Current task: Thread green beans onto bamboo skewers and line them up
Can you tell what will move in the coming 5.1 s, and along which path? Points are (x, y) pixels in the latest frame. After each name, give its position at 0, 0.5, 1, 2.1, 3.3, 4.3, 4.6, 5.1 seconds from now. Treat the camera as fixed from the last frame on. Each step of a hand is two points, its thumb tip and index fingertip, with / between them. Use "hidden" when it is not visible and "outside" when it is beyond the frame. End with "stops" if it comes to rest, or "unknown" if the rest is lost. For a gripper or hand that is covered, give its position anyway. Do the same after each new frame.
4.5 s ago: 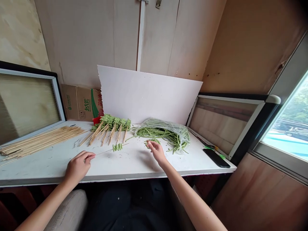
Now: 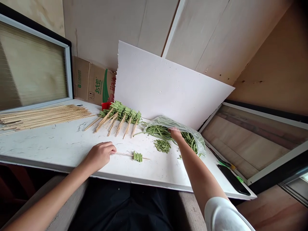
bamboo skewer partly threaded with bean pieces: (131, 156) (131, 156) (131, 156) (126, 152) (94, 147) stops
long green bean: hidden hidden hidden (178, 117) (149, 104) (110, 133) (102, 140) (97, 145)
left hand: (110, 150)/(114, 154) (109, 150)/(114, 154) (109, 151)/(114, 154) (106, 147)/(109, 151) (123, 128)/(126, 130) (133, 148)/(140, 155) (126, 141)/(134, 146) (132, 142)/(133, 148)

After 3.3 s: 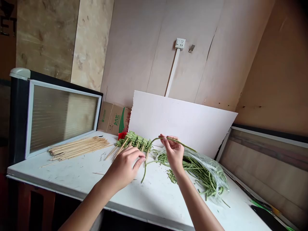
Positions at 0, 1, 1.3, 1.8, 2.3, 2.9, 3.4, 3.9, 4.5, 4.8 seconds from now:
long green bean: (159, 137) (129, 162) (124, 168) (121, 173) (121, 173) (120, 173) (122, 169) (125, 167) (126, 165) (128, 165)
left hand: (142, 158)/(144, 159) (149, 177)/(156, 184) (143, 169)/(149, 175) (148, 171)/(149, 177) (147, 173)/(149, 181) (148, 172)/(149, 173) (149, 173)/(148, 171) (147, 175)/(146, 177) (144, 177)/(144, 178) (144, 176)/(143, 177)
right hand: (165, 139)/(168, 138) (145, 173)/(145, 173) (145, 176)/(148, 165) (153, 172)/(153, 173) (151, 172)/(151, 175) (152, 171)/(147, 172) (150, 172)/(149, 173) (151, 176)/(146, 176) stops

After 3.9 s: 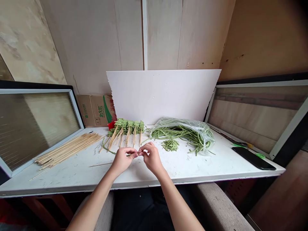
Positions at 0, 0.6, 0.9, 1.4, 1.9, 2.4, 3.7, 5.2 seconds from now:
long green bean: (115, 153) (116, 151) (118, 150) (127, 156) (119, 150) (119, 151) (115, 153) (123, 157)
left hand: (139, 153)/(139, 155) (137, 155)/(137, 156) (137, 155)/(137, 156) (137, 156)/(134, 162) (137, 157)/(136, 161) (139, 156)/(135, 164) (137, 155)/(139, 152) (145, 161)/(145, 154)
right hand: (143, 153)/(138, 154) (141, 154)/(137, 156) (142, 154)/(138, 155) (143, 155)/(139, 157) (143, 155)/(139, 157) (142, 155)/(140, 157) (167, 142)/(168, 146) (150, 159)/(149, 158)

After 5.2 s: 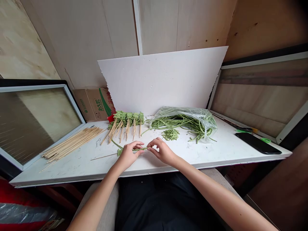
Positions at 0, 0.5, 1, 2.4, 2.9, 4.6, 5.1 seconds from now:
long green bean: (122, 148) (124, 146) (128, 144) (126, 147) (127, 146) (120, 142) (121, 142)
short green bean piece: hidden hidden hidden (150, 154) hidden (157, 150) (157, 150)
left hand: (144, 151)/(144, 145) (145, 150)/(146, 150) (145, 153)/(147, 155) (148, 155)/(147, 156) (147, 156)/(144, 162) (139, 149)/(138, 152) (139, 149)/(138, 152)
right hand: (148, 149)/(147, 148) (146, 152)/(147, 150) (150, 151)/(147, 153) (149, 153)/(148, 154) (148, 153)/(147, 157) (168, 125)/(169, 125) (168, 126)/(170, 126)

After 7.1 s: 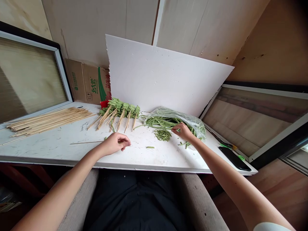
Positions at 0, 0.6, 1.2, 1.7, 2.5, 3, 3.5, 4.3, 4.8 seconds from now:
long green bean: (115, 132) (114, 132) (114, 132) (115, 132) (114, 131) (113, 131) (112, 131) (111, 134) (110, 138)
short green bean piece: (150, 147) (150, 147) (150, 147) (150, 147) (150, 147) (150, 147) (150, 147) (139, 141) (138, 145)
left hand: (132, 144)/(130, 146) (131, 144)/(130, 146) (131, 144)/(130, 146) (132, 144)/(130, 146) (132, 143)/(130, 145) (131, 139)/(133, 138) (133, 139)/(132, 138) (134, 141)/(134, 141) (135, 143)/(136, 145)
right hand: (172, 130)/(171, 130) (169, 126)/(169, 127) (173, 133)/(173, 134) (173, 129)/(174, 130) (165, 121)/(165, 122) (166, 122)/(166, 124) unknown

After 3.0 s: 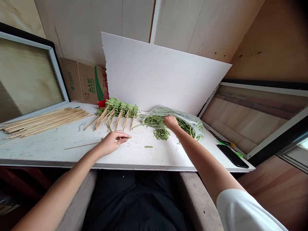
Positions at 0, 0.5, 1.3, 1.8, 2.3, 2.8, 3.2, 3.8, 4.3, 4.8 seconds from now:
long green bean: (111, 131) (109, 131) (109, 134) (108, 138) (115, 134) (114, 135) (108, 131) (112, 136) stops
short green bean piece: (149, 146) (149, 146) (138, 140) (137, 145) (141, 145) (145, 146) (149, 146) (149, 146) (139, 146) (141, 144)
left hand: (130, 138)/(131, 138) (131, 139)/(131, 138) (132, 141)/(133, 140) (134, 143)/(134, 145) (133, 143)/(134, 147) (136, 144)/(137, 149) (130, 138)/(131, 140) (133, 142)/(136, 139) (136, 146)/(138, 138) (134, 142)/(136, 141)

